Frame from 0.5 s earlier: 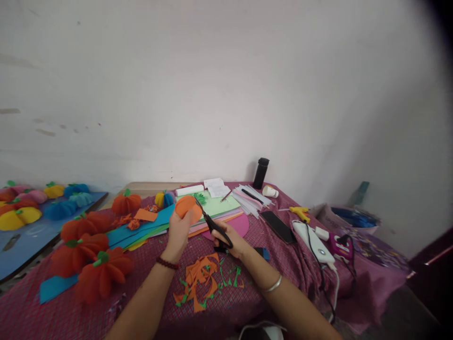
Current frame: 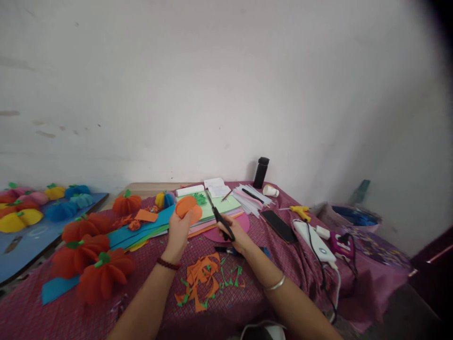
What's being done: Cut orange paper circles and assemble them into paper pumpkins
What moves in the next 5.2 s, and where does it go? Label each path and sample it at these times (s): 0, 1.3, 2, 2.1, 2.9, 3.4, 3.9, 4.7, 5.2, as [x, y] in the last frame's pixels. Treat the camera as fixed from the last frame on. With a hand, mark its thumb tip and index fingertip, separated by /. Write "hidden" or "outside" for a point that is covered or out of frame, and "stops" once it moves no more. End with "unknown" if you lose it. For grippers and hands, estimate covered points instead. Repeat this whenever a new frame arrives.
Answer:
black-handled scissors: [217, 216] [238, 211] stops
stack of orange paper cutouts: [188, 210] [208, 221] [214, 219] [212, 218] [216, 227] [207, 219] [208, 220] [211, 220] [212, 218]
left hand: [193, 208]/[190, 201] [203, 224]/[211, 217] [208, 213]/[212, 217] [215, 220]/[213, 216] [214, 219]/[216, 219] [205, 216]/[201, 213] [208, 217]/[204, 213] [212, 221]/[211, 214] [216, 224]/[213, 221]
right hand: [217, 223]/[215, 217] [219, 212]/[214, 224] [218, 222]/[220, 222] [218, 223]/[221, 223] [218, 222]/[219, 222] [223, 213]/[221, 220] [219, 219]/[218, 222] [222, 211]/[220, 220] [217, 220]/[217, 219]

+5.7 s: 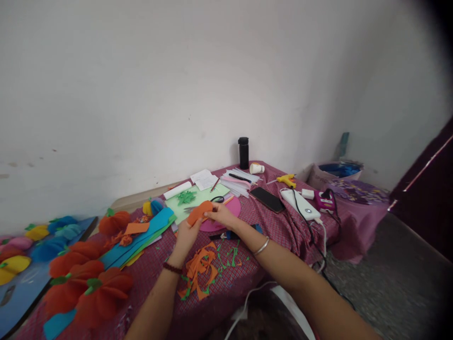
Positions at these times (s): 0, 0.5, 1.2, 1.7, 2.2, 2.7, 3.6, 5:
left hand: [203, 220]/[201, 219] [201, 216]/[201, 214] [194, 212]/[193, 211] [194, 213]/[192, 211] [196, 214]/[195, 214] [199, 215]/[199, 212] [199, 214]/[200, 214] [203, 217]/[203, 219]

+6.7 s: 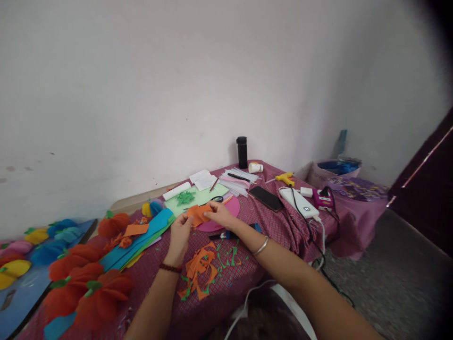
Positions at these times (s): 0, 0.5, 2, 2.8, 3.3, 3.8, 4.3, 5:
left hand: [196, 215]/[193, 218] [191, 213]/[193, 213] [203, 220]/[204, 221] [199, 217]/[199, 218] stops
right hand: [204, 214]/[207, 213] [208, 217]/[206, 215] [205, 207]/[204, 208] [207, 214]/[203, 217] [206, 216]/[204, 217] [206, 220]/[200, 219] stops

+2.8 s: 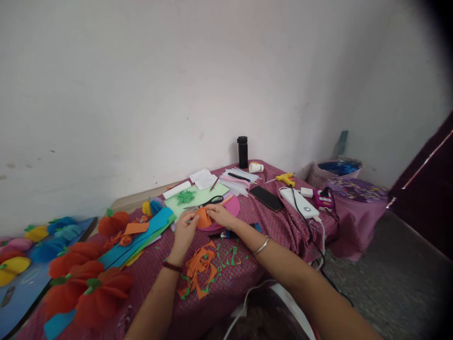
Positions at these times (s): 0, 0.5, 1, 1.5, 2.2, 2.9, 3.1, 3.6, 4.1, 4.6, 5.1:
left hand: [199, 216]/[199, 217] [198, 216]/[197, 217] [198, 216]/[197, 219] [198, 216]/[196, 220] [199, 216]/[197, 220] [200, 215]/[196, 217] [199, 214]/[197, 213] [192, 210]/[199, 211] [191, 210]/[206, 213] [191, 210]/[200, 213] [202, 215]/[203, 217]

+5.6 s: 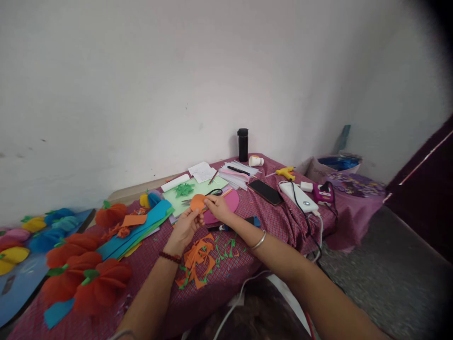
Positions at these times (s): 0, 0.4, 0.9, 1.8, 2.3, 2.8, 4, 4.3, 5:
black-handled scissors: [208, 195] [208, 195] [208, 195] [201, 200] [201, 203] [210, 203] [209, 214] stops
stack of orange paper cutouts: [197, 203] [198, 204] [197, 207] [178, 211] [182, 215] stops
left hand: [202, 209]/[200, 211] [205, 212]/[203, 211] [203, 210]/[200, 204] [181, 204]/[180, 204] [185, 206]/[187, 205] [183, 206]/[186, 208] [186, 207]/[188, 208] stops
right hand: [205, 200]/[205, 208] [203, 201]/[206, 206] [201, 209]/[206, 212] [215, 196]/[208, 191] [213, 203]/[207, 195] [216, 212]/[209, 199] [220, 222]/[208, 209] [222, 220]/[209, 208] [224, 219]/[210, 207]

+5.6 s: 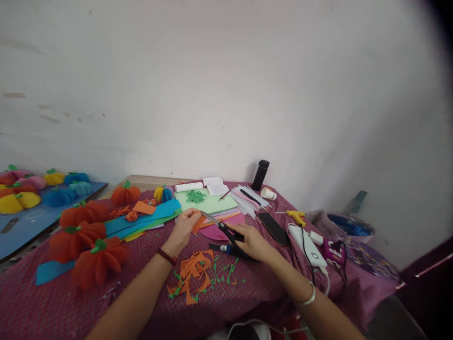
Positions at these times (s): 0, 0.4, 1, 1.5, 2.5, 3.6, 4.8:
black-handled scissors: [224, 229] [224, 229] [224, 207] stops
stack of orange paper cutouts: [197, 221] [197, 222] [198, 221] [198, 223] [209, 216] [212, 215] [212, 221]
left hand: [204, 213]/[203, 215] [204, 214]/[203, 216] [204, 213]/[202, 215] [203, 213]/[199, 215] [208, 216]/[204, 219] [211, 223]/[209, 224] [210, 219]/[209, 219]
right hand: [232, 240]/[223, 223] [231, 241]/[223, 224] [231, 215]/[227, 210] [204, 210]/[204, 218] [211, 213]/[212, 217] [211, 214]/[212, 214] [212, 221]/[211, 218]

